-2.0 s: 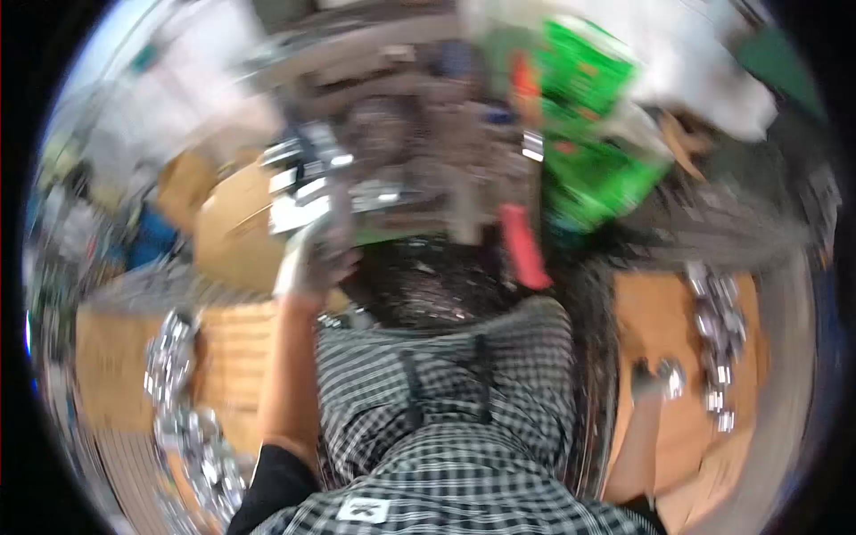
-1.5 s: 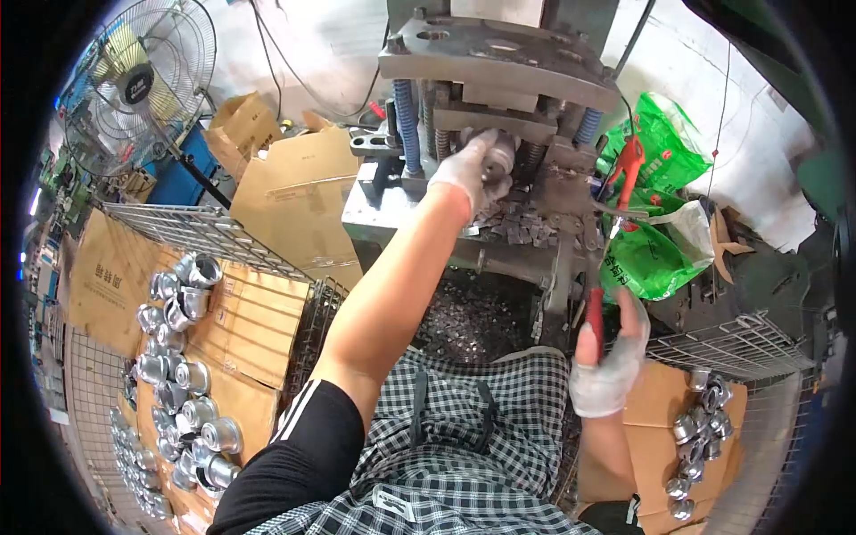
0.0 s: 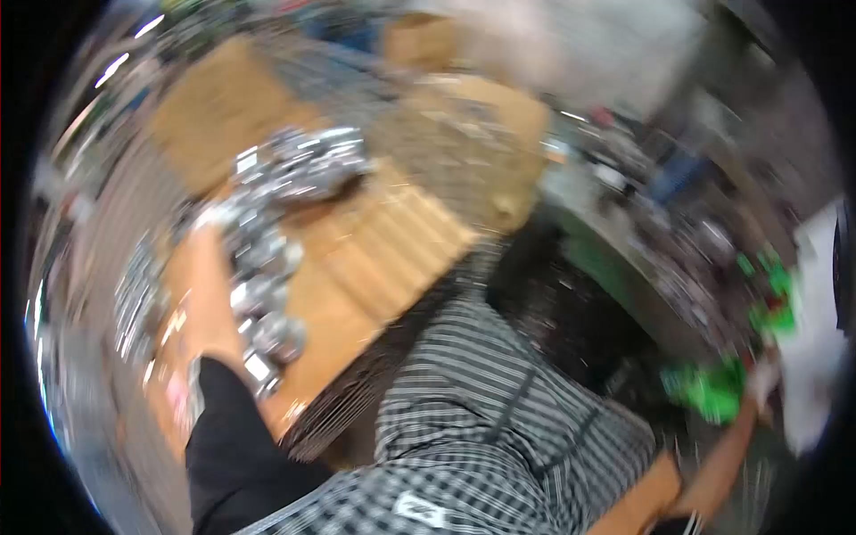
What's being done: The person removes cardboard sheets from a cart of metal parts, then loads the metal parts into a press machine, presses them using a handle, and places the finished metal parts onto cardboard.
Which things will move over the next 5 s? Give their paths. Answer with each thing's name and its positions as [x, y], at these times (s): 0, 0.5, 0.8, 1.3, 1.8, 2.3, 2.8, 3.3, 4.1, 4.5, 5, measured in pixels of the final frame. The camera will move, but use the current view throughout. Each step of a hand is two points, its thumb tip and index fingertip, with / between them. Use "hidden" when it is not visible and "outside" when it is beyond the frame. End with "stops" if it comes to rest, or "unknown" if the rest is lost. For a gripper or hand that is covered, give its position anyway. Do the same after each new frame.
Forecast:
red-gripped press lever: [765, 361] [707, 421] [708, 422] [708, 422] [708, 422] [714, 419] [761, 377] [759, 357] [732, 398] [707, 426] [707, 426]
shiny flanged metal cup: [709, 245] [709, 245] [709, 245] [646, 486] outside outside stops
shiny flanged metal cup: [217, 210] [273, 216] [492, 291] [656, 310] [727, 255] [718, 249] [715, 243] stops
shiny flanged metal cup: hidden hidden hidden hidden hidden hidden hidden hidden [314, 264] [313, 261] [440, 242]
left hand: [243, 198]/[219, 192] [238, 218]/[260, 206] [407, 258]/[459, 270] [615, 262]/[629, 276] [722, 248]/[707, 244] [703, 228]/[711, 260] [653, 243]/[657, 280] [386, 245]/[359, 234] [323, 258]/[303, 248] [298, 252]/[304, 253] [422, 234]/[441, 232]
right hand: [775, 343]/[771, 337] [720, 442]/[696, 420] [735, 276]/[713, 247] [663, 499]/[654, 480] [720, 464]/[740, 453] [715, 413]/[739, 402] [767, 382]/[773, 374] [770, 347]/[771, 338] [751, 398]/[740, 393] [728, 302]/[701, 275] [739, 257]/[715, 234]

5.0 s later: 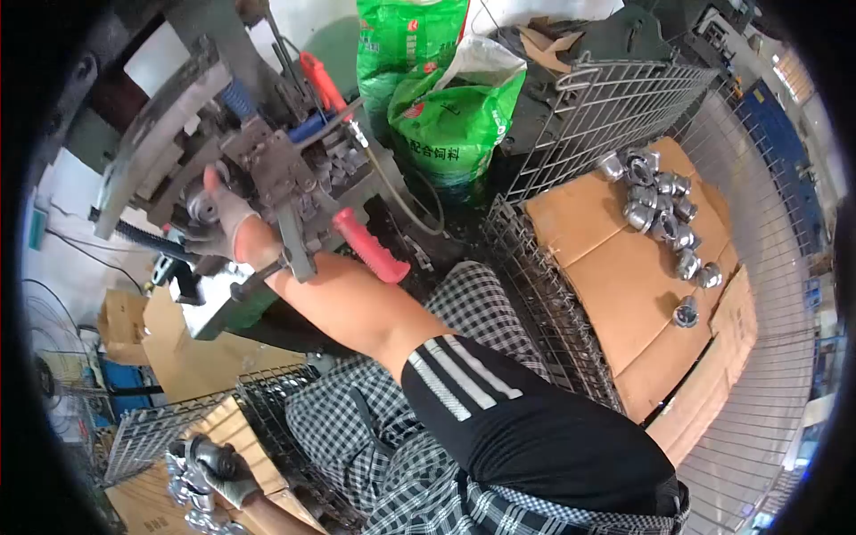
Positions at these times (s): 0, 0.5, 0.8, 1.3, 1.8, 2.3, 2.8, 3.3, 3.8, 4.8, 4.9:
red-gripped press lever: [370, 246] [370, 246] [370, 246] [366, 249] [413, 181] [402, 96] [398, 106] [408, 84] [408, 177] [366, 269] [366, 269]
shiny flanged metal cup: [205, 203] [444, 295] [641, 330] hidden hidden hidden hidden hidden hidden hidden hidden
shiny flanged metal cup: [209, 455] [208, 393] [214, 239] [212, 210] [205, 202] [214, 206] [214, 206] [214, 206] [214, 206] [540, 290] [608, 282]
shiny flanged metal cup: hidden hidden hidden hidden hidden hidden [195, 519] [195, 512] [199, 506] [216, 416] [201, 349]
left hand: [201, 468]/[204, 450] [216, 405]/[219, 390] [209, 258]/[220, 249] [184, 219]/[211, 210] [174, 215]/[196, 203] [202, 342]/[224, 325] [215, 477]/[208, 482] [214, 503]/[197, 504] [210, 499]/[192, 493] [223, 421]/[227, 402] [216, 354]/[226, 338]
right hand: [215, 173]/[199, 202] [454, 296]/[437, 306] [613, 286]/[594, 286] [319, 285]/[313, 232] [385, 168]/[395, 140] [372, 90]/[371, 74] [371, 97]/[376, 89] [394, 91]/[392, 74] [390, 180]/[400, 170] [549, 287]/[531, 286] [606, 275]/[590, 277]

